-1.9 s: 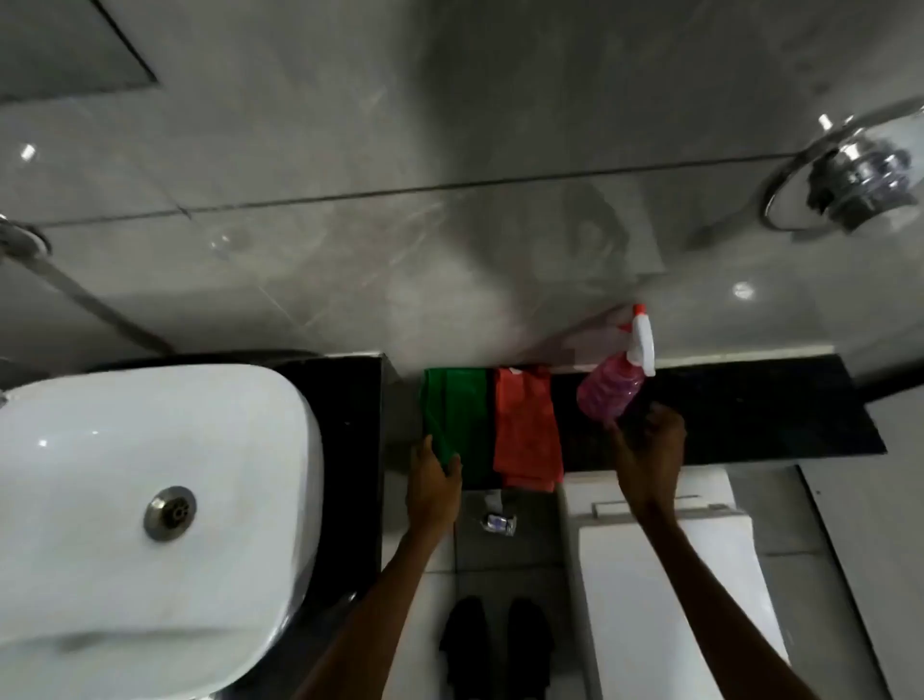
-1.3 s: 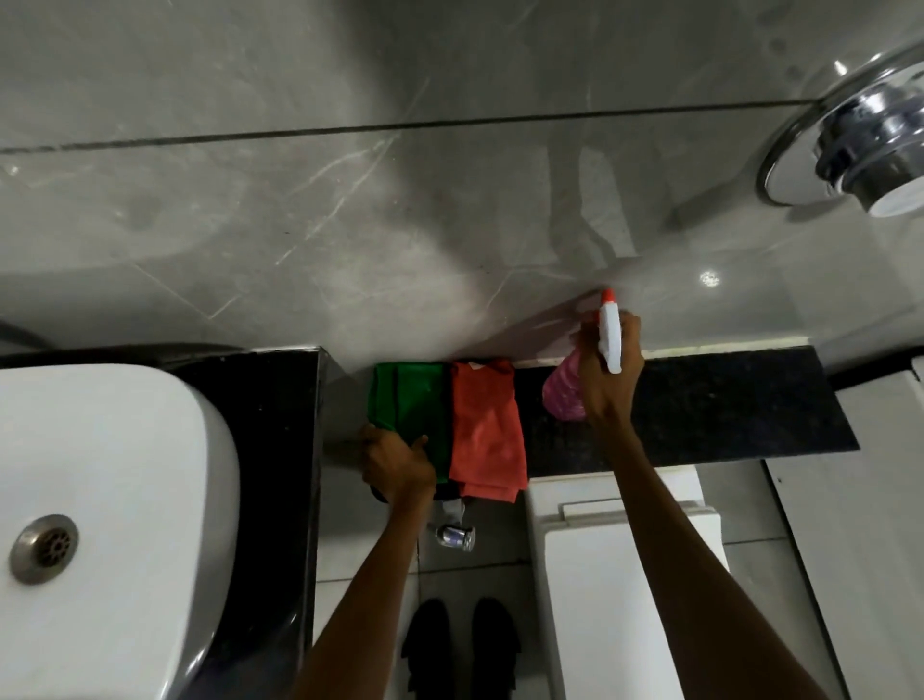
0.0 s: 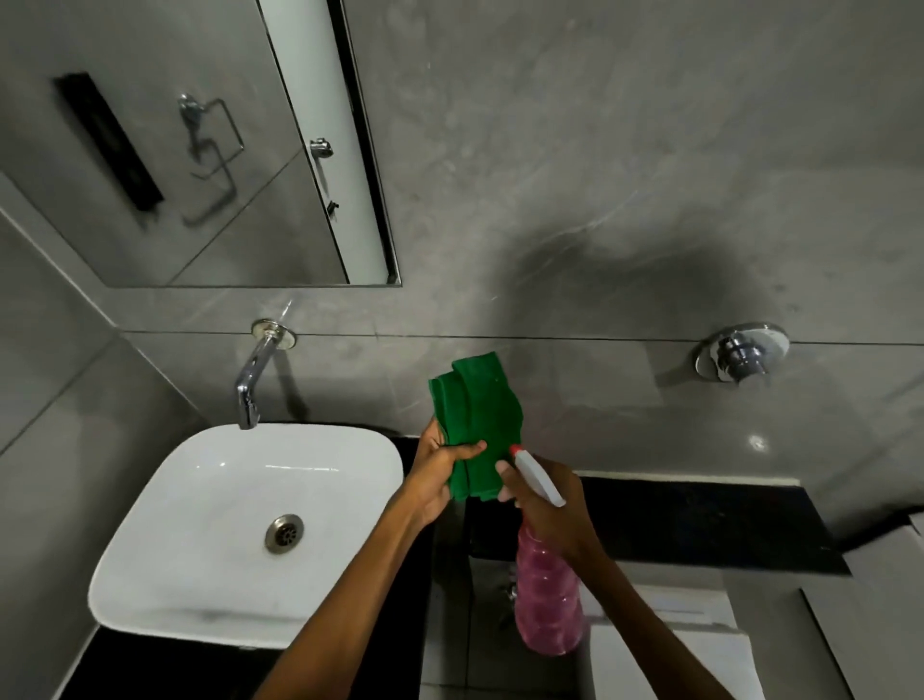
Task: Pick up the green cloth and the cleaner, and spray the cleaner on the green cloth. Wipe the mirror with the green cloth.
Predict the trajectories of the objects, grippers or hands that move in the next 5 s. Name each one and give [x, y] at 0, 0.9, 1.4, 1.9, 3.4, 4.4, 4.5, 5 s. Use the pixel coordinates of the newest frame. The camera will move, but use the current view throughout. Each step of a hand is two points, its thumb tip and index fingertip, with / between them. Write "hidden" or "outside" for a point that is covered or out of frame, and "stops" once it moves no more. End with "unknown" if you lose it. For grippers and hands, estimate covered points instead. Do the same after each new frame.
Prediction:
green cloth: [478, 421] [538, 469] [519, 475] [371, 372] outside outside outside outside
pink spray bottle: [546, 570] [634, 497] [622, 483] [599, 459] stops
left hand: [488, 450]/[479, 412] [536, 498]/[527, 463] [517, 503]/[508, 466] [385, 401]/[386, 352] outside outside outside outside
right hand: [501, 462]/[508, 493] [628, 474]/[631, 474] [623, 478]/[638, 475] [434, 336]/[397, 344] outside outside outside outside

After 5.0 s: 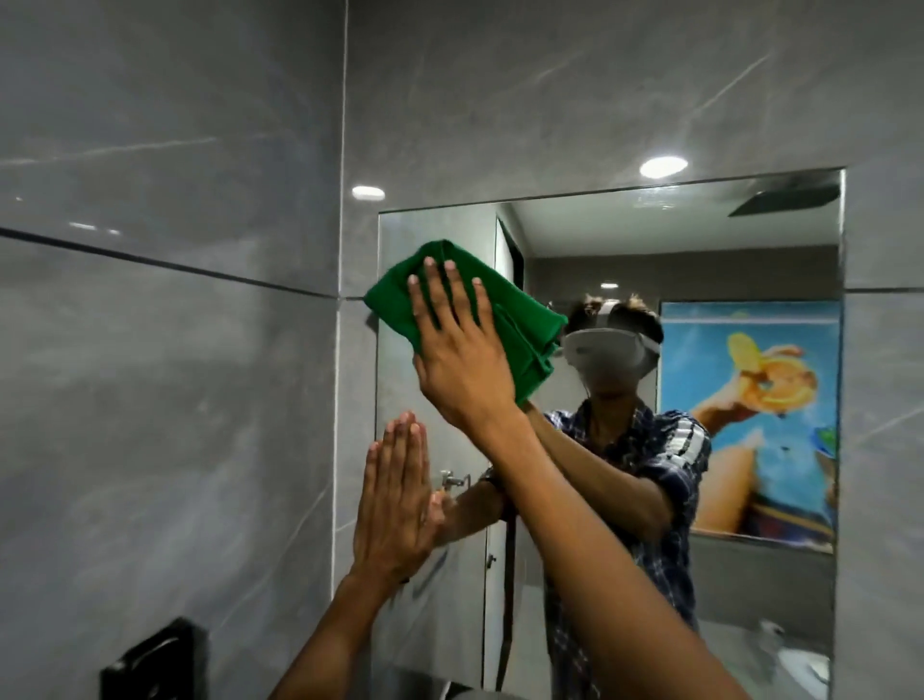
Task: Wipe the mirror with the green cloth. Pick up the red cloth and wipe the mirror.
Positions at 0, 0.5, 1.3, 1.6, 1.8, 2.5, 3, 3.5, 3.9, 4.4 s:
green cloth: [465, 320] [762, 468] [430, 520] outside hidden outside outside outside outside hidden
red cloth: outside outside outside outside outside outside outside outside outside [776, 480]
left hand: [436, 483]/[416, 425] [438, 490]/[416, 423] [441, 562]/[435, 509] outside outside outside outside outside outside [748, 454]/[725, 429]
right hand: [418, 344]/[421, 276] [687, 426]/[772, 395] [440, 520]/[440, 452] outside outside outside outside outside outside [777, 483]/[794, 445]

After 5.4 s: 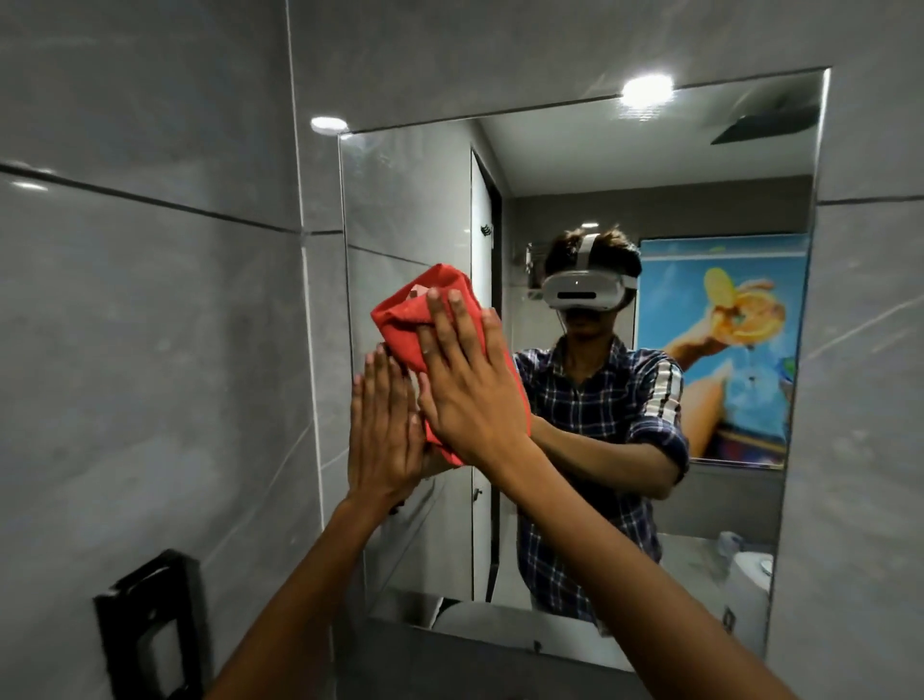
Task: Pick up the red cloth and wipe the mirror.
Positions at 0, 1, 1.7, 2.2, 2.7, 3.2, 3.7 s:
red cloth: [440, 354] [587, 260] [452, 196] [496, 282] [665, 334] [425, 393] outside
left hand: [427, 412]/[393, 358] [421, 410]/[394, 359] [424, 408]/[398, 355] [419, 404]/[394, 354] [423, 408]/[395, 355] [416, 408]/[414, 372] outside
right hand: [424, 371]/[433, 308] [581, 270]/[599, 187] [412, 201]/[447, 127] [478, 311]/[487, 227] [631, 341]/[698, 287] [420, 406]/[421, 347] outside

